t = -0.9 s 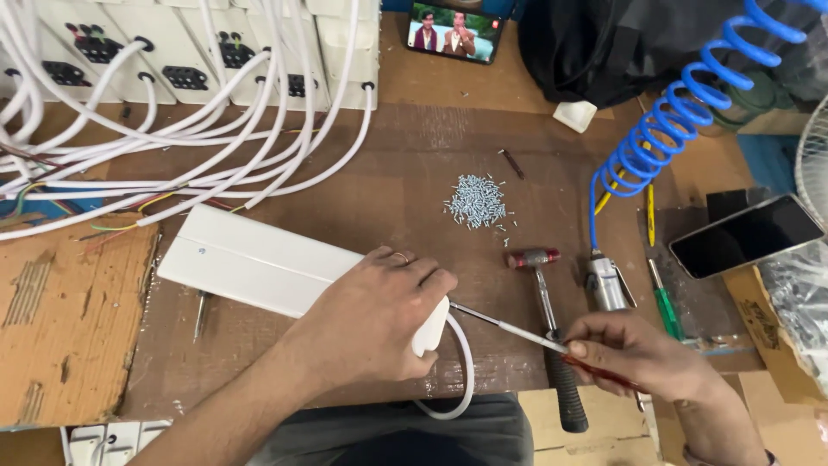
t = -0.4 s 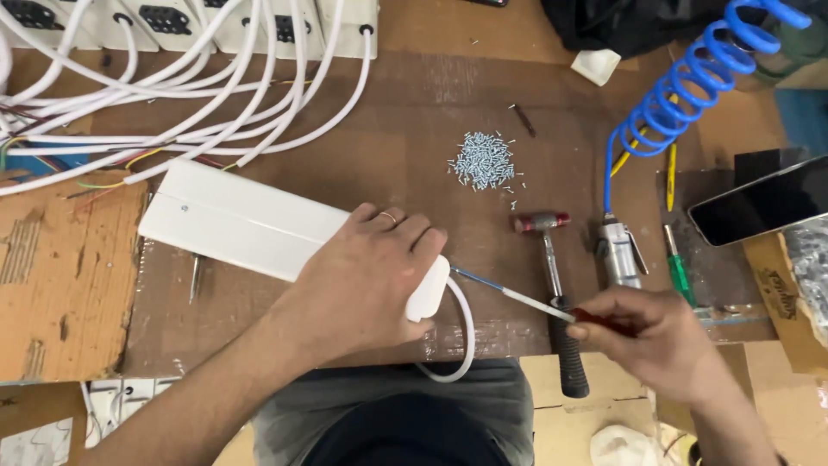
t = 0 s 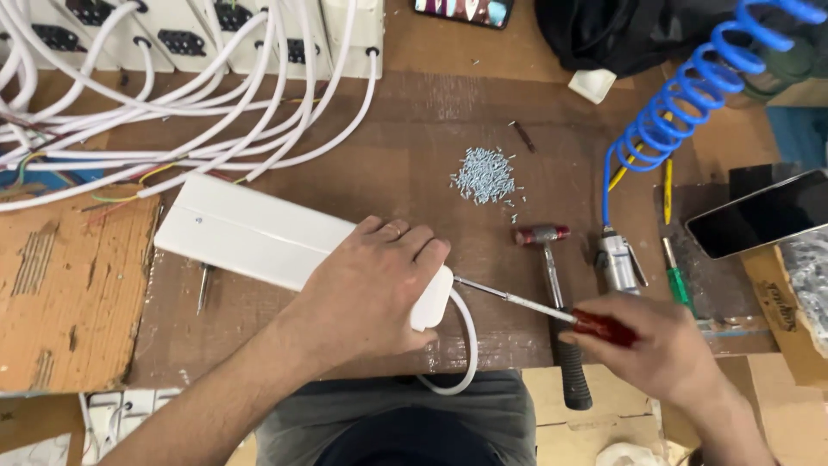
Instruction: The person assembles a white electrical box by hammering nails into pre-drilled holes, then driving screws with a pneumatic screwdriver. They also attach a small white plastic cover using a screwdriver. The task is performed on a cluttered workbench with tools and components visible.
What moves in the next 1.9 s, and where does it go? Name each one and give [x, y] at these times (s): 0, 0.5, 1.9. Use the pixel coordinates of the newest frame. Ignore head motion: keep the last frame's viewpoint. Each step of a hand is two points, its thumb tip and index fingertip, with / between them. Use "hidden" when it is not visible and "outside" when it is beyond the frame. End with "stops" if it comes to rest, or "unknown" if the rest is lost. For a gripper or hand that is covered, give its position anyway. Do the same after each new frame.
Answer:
white electrical box with cable: [303, 251] [297, 250] [342, 212]
red-handled screwdriver: [550, 311] [548, 317] [533, 287]
left hand: [424, 323]/[428, 252] [426, 327]/[429, 255] [456, 224]/[412, 174]
right hand: [573, 343]/[579, 311] [569, 336]/[564, 351] [538, 323]/[542, 301]

